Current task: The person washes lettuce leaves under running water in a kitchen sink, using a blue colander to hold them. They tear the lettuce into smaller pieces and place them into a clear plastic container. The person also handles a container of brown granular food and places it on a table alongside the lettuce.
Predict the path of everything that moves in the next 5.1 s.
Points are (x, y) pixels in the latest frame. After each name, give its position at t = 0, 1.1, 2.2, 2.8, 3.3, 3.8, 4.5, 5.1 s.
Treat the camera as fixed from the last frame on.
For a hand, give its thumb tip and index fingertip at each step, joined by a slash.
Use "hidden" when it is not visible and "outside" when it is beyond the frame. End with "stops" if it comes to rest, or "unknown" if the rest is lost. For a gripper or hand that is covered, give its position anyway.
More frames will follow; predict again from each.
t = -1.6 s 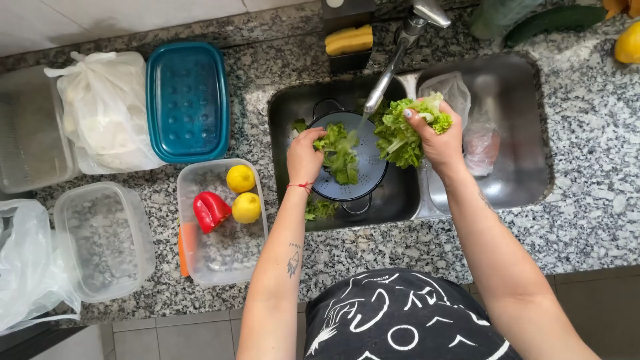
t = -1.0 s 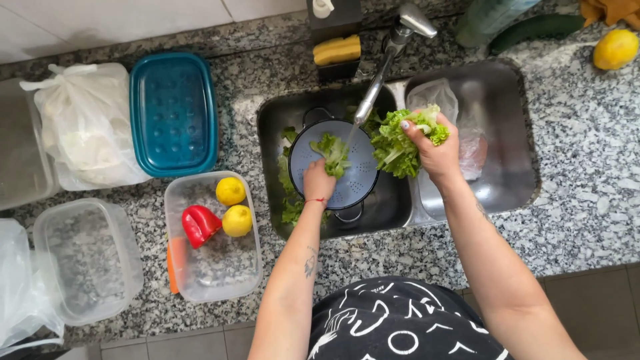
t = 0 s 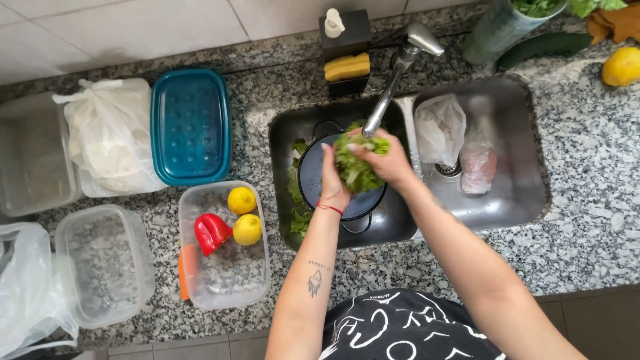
bunch of green lettuce leaves: (358, 162) (358, 161) (349, 154) (346, 160) (323, 169) (338, 178) (339, 180) (343, 179)
left hand: (326, 136)/(345, 132) (355, 147)/(340, 136) (351, 139)/(355, 147) (327, 162)/(311, 156) (316, 166)/(306, 168) (325, 160)/(320, 162) (330, 160)/(320, 162) (342, 179)/(328, 163)
right hand: (349, 150)/(354, 133) (346, 132)/(356, 122) (369, 141)/(362, 139) (369, 137)/(364, 135) (359, 152)/(357, 150) (346, 157)/(341, 156) (348, 170)/(339, 163) (357, 164)/(348, 160)

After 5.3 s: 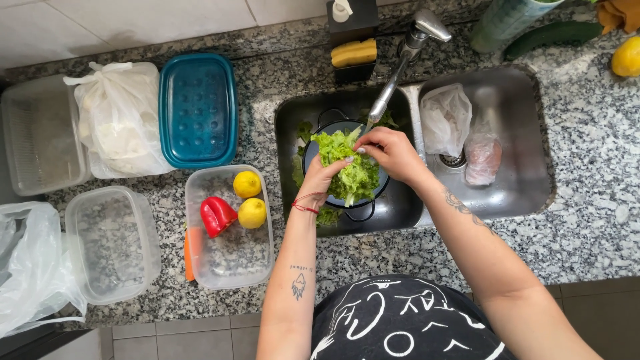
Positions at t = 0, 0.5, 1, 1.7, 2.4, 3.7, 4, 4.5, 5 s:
bunch of green lettuce leaves: (347, 166) (339, 162) (343, 163) (340, 159) (333, 159) (336, 160) (336, 162) (344, 161) (337, 162)
small lettuce scrap: hidden hidden hidden hidden hidden hidden hidden (376, 155) (414, 113)
left hand: (360, 159)/(341, 144) (335, 157)/(317, 149) (324, 138)/(311, 144) (342, 157)/(318, 142) (330, 172)/(327, 155) (317, 180)/(317, 160) (320, 178)/(318, 158) (347, 161)/(337, 145) (321, 169)/(315, 158)
right hand: (359, 145)/(356, 142) (389, 127)/(390, 104) (362, 154)/(361, 152) (378, 156)/(380, 141) (346, 179)/(352, 161) (357, 163)/(355, 151) (351, 162)/(350, 158) (360, 152)/(355, 146) (398, 112)/(402, 101)

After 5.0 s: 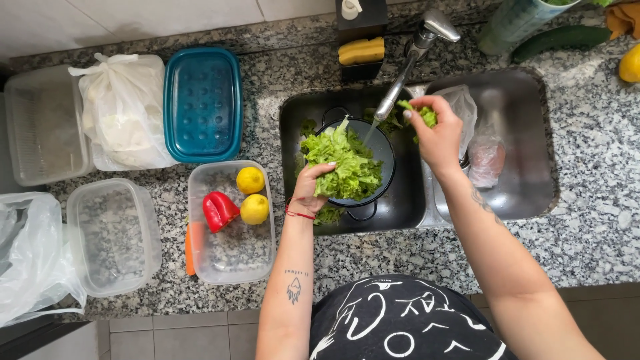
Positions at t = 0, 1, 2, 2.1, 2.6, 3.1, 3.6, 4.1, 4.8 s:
bunch of green lettuce leaves: (342, 162) (339, 160) (332, 162) (333, 161) (339, 163) (350, 167) (347, 160) (335, 167) (322, 173)
left hand: (326, 168)/(320, 157) (348, 165)/(341, 151) (315, 171)/(315, 165) (316, 171)/(318, 166) (325, 174)/(324, 169) (347, 164)/(338, 155) (350, 145)/(345, 144) (312, 153)/(301, 149) (310, 157)/(297, 153)
right hand: (406, 113)/(411, 102) (363, 174)/(365, 161) (348, 127)/(362, 131) (352, 132)/(359, 134) (366, 133)/(354, 134) (361, 135)/(363, 126) (378, 125)/(375, 128) (368, 154)/(369, 144) (344, 143)/(346, 145)

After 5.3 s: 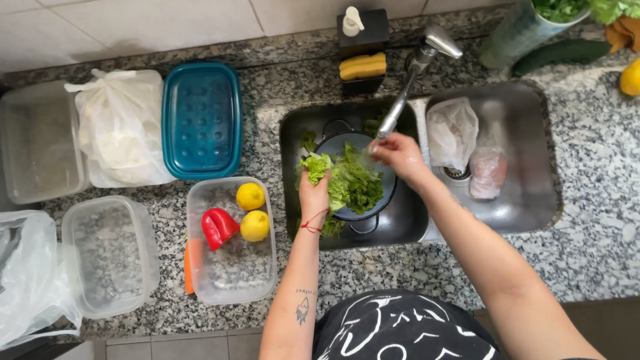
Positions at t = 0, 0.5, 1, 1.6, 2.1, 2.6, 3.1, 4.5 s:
bunch of green lettuce leaves: (338, 180) (335, 181) (361, 176) (352, 175) stops
clear slotted plastic basket: (42, 143) (42, 143) (42, 143) (42, 143) (42, 143) (42, 143) (42, 143) (64, 139)
left hand: (327, 171)/(314, 165) (317, 173)/(302, 168) (364, 187)/(347, 170) (357, 194)/(342, 176) (331, 186)/(327, 170) (333, 188)/(344, 176) (296, 224)/(298, 215) (68, 183)/(81, 178)
right hand: (373, 150)/(372, 143) (376, 157)/(371, 149) (388, 155)/(379, 145) (366, 187)/(371, 160) (433, 112)/(432, 84) (443, 101)/(441, 56) (352, 229)/(340, 188) (304, 205)/(308, 188)

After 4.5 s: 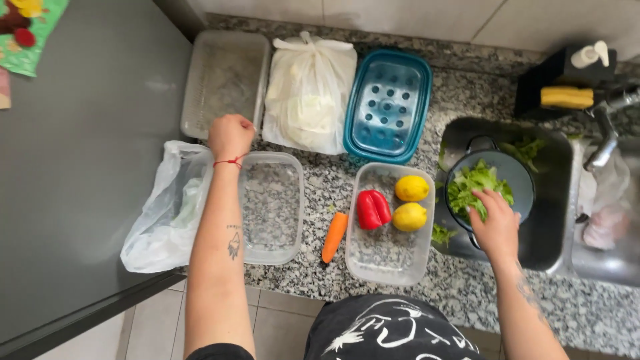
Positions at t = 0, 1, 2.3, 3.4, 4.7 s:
clear slotted plastic basket: (226, 85) (223, 88) (458, 205) (436, 237) (391, 237)
clear container with lemons and red pepper: (390, 224) (390, 224) (389, 224) (380, 108) (376, 101)
left hand: (244, 129)/(252, 128) (238, 119)/(241, 116) (354, 235)/(344, 221) (337, 109)/(329, 110) (484, 184)/(457, 174)
right hand: (470, 208)/(473, 193) (469, 205)/(466, 191) (473, 233)/(462, 218) (466, 251)/(468, 227) (509, 187)/(512, 184)

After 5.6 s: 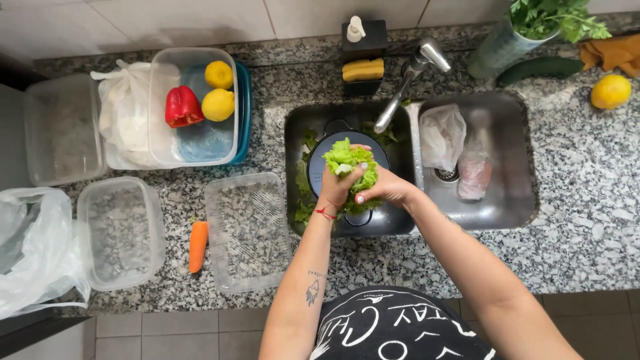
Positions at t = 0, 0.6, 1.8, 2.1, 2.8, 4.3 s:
bunch of green lettuce leaves: (351, 172) (376, 141) (373, 123) (370, 125) (365, 169) (374, 132)
left hand: (371, 163)/(366, 147) (412, 157)/(389, 127) (405, 116)/(381, 148) (404, 117)/(383, 147) (326, 124)/(390, 72) (399, 112)/(379, 143)
right hand: (352, 205)/(344, 163) (357, 203)/(352, 163) (362, 151)/(368, 150) (358, 149)/(366, 148) (356, 210)/(353, 197) (342, 181)/(353, 143)

